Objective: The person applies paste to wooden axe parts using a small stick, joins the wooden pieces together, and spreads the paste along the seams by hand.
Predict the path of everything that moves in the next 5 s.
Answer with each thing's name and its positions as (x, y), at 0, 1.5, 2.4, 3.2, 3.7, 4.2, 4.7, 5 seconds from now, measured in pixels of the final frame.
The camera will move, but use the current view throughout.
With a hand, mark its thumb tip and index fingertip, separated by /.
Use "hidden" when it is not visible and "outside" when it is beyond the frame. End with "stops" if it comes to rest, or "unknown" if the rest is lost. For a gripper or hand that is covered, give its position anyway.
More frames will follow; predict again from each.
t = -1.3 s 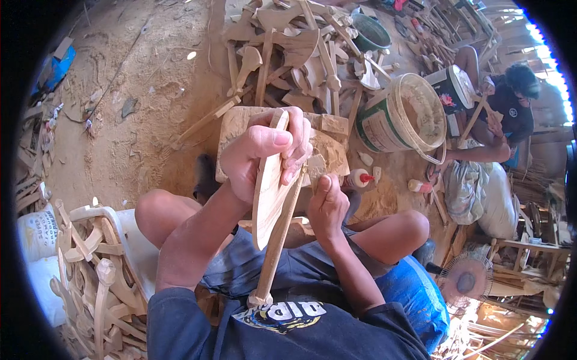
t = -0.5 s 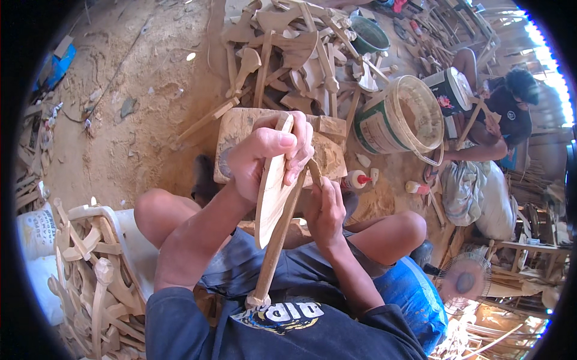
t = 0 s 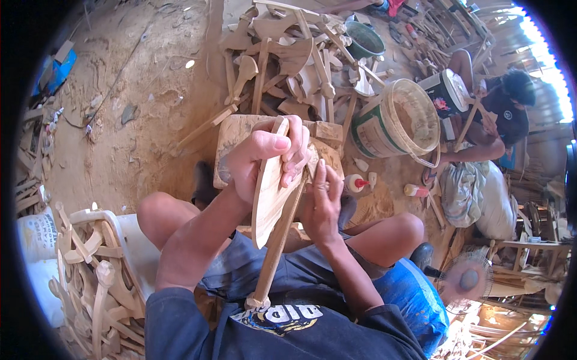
small flat wooden spreading stick: (313, 166) (312, 188) (324, 170) (322, 169) (325, 172) (323, 166) (317, 171) (321, 161)
left hand: (277, 141)/(282, 159) (290, 135)/(289, 155) (293, 141)/(290, 157) (310, 137)/(304, 154) (299, 137)/(295, 157) (300, 134)/(301, 151) (292, 134)/(289, 153) (298, 138)/(293, 155)
right hand: (311, 187)/(322, 163) (337, 208)/(326, 184) (343, 189)/(337, 172) (324, 183)/(325, 176) (334, 175)/(328, 187) (338, 181)/(333, 164) (344, 192)/(330, 170) (348, 180)/(334, 157)

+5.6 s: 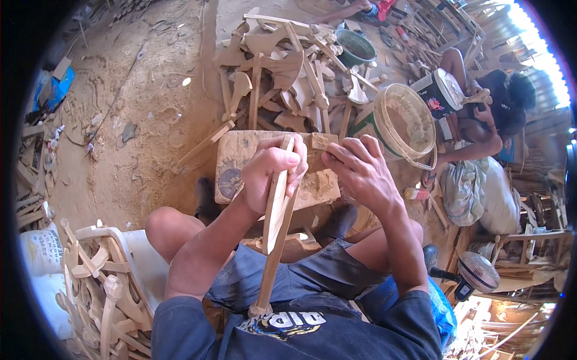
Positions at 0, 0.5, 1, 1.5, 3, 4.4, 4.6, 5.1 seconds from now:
wooden toy axe: (278, 212) (281, 211) (284, 212) (292, 211) (313, 208) (257, 137) (251, 132) (246, 132)
small flat wooden spreading stick: (318, 161) (320, 158) (321, 159) (321, 157) (309, 171) (332, 161) (326, 179) (331, 177)
left hand: (288, 155)/(292, 170) (288, 156)/(287, 173) (285, 158)/(284, 174) (290, 161)/(290, 175) (282, 151)/(297, 158) (255, 111)/(258, 106) (250, 114)/(250, 101) (238, 110)/(243, 97)
right hand: (342, 177)/(327, 158) (349, 173)/(334, 152) (353, 167)/(337, 152) (347, 161)/(331, 151) (300, 201)/(301, 163) (341, 182)/(343, 165) (333, 191)/(333, 188) (340, 186)/(341, 183)

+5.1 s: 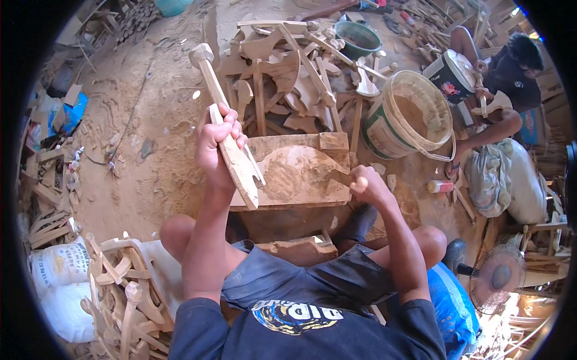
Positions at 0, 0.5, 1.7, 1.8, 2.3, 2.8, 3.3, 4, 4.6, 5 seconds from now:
wooden toy axe: (233, 146) (237, 148) (244, 148) (244, 147) (251, 159) (248, 159) (252, 158) (245, 156) (255, 155) (263, 153)
small flat wooden spreading stick: (341, 177) (335, 180) (332, 174) (330, 173) (291, 189) (286, 200) (288, 191) (285, 231) (298, 213) (299, 211)
left hand: (221, 126)/(225, 112) (229, 127)/(235, 116) (220, 117)/(239, 110) (219, 116)/(241, 108) (230, 113)/(247, 121) (237, 113)/(243, 119) (245, 117)/(250, 121) (224, 116)/(238, 122) (250, 117)/(251, 120) (256, 121)/(258, 124)
right hand: (350, 185)/(352, 182) (347, 186)/(348, 188) (345, 181)/(341, 173) (343, 183)/(339, 173) (322, 194)/(300, 186) (319, 208)/(299, 201) (321, 195)/(302, 190) (314, 223)/(300, 222) (325, 208)/(315, 206) (329, 210)/(316, 206)

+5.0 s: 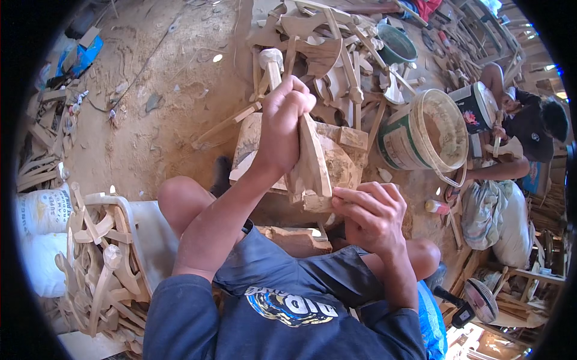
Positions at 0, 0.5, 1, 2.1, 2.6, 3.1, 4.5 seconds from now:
wooden toy axe: (299, 133) (296, 130) (297, 127) (278, 116) (289, 118) (285, 112) (271, 112)
small flat wooden spreading stick: (318, 203) (316, 190) (312, 185) (306, 177) (309, 179) (308, 182) (301, 180)
left hand: (303, 97)/(301, 100) (311, 99)/(305, 105) (317, 101)/(306, 104) (287, 83)/(281, 90) (307, 91)/(297, 95) (306, 96)/(298, 101) (290, 80)/(284, 89)
right hand: (349, 209)/(339, 203) (345, 208)/(333, 195) (340, 208)/(325, 190) (330, 214)/(321, 190) (329, 216)/(321, 187) (329, 213)/(320, 187) (326, 215)/(314, 189)

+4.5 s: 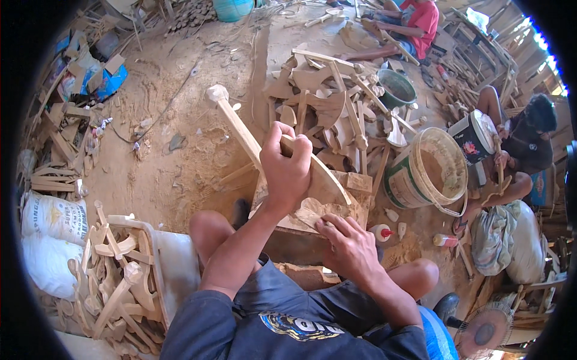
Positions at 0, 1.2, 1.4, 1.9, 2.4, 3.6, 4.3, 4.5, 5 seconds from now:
wooden toy axe: (284, 162) (305, 189) (311, 198) (318, 210) (319, 206) (290, 184) (291, 186) (299, 190) (309, 201)
small flat wooden spreading stick: (309, 218) (308, 219) (306, 224) (310, 226) (315, 228) (350, 220) (325, 210) (312, 215) hidden
left hand: (298, 137)/(294, 143) (323, 164)/(325, 177) (334, 176)/(333, 188) (338, 199)/(334, 203) (339, 188)/(335, 196) (301, 158)/(299, 167) (303, 157)/(303, 168) (316, 163)/(314, 174) (327, 181)/(329, 189)
right hand: (331, 247)/(320, 225) (341, 231)/(321, 218) (340, 234)/(316, 221) (342, 239)/(327, 225) (339, 244)/(326, 229) (356, 232)/(357, 226) (349, 222)/(337, 208) (340, 227)/(324, 212) (350, 225)/(332, 211)

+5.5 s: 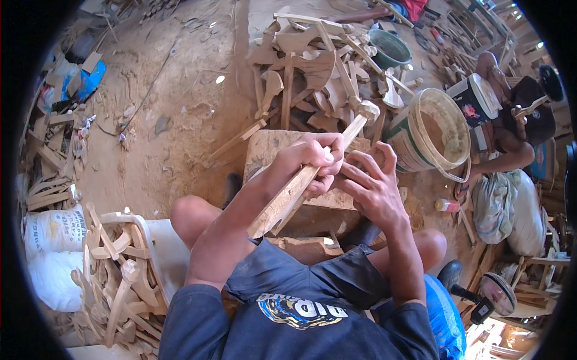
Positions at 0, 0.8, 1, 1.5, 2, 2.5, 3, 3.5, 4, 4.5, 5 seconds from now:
wooden toy axe: (305, 178) (293, 173) (299, 169) (308, 162) (316, 164) (355, 151) (354, 163) (291, 93) (323, 106) (301, 101) (311, 125)
small flat wooden spreading stick: hidden (398, 129) (385, 131) (395, 133) (386, 130) (411, 150) (395, 213) (361, 187) (353, 197) (356, 197) (351, 185)
left hand: (325, 156)/(324, 164) (296, 138)/(303, 151) (283, 136)/(298, 148) (346, 224)/(355, 196) (350, 228)/(359, 198) (340, 152)/(342, 169) (344, 131)/(359, 156) (314, 90)/(304, 104) (339, 114)/(328, 131) (313, 105)/(307, 124) (332, 131)/(319, 143)
right hand: (346, 194)/(337, 183) (402, 149)/(401, 133) (398, 142)/(390, 133) (366, 143)/(362, 130) (365, 135)/(362, 140) (388, 134)/(390, 139) (350, 189)/(371, 189) (367, 196)/(368, 178) (354, 207)/(356, 195) (362, 200)/(366, 207) (360, 195)/(360, 196)

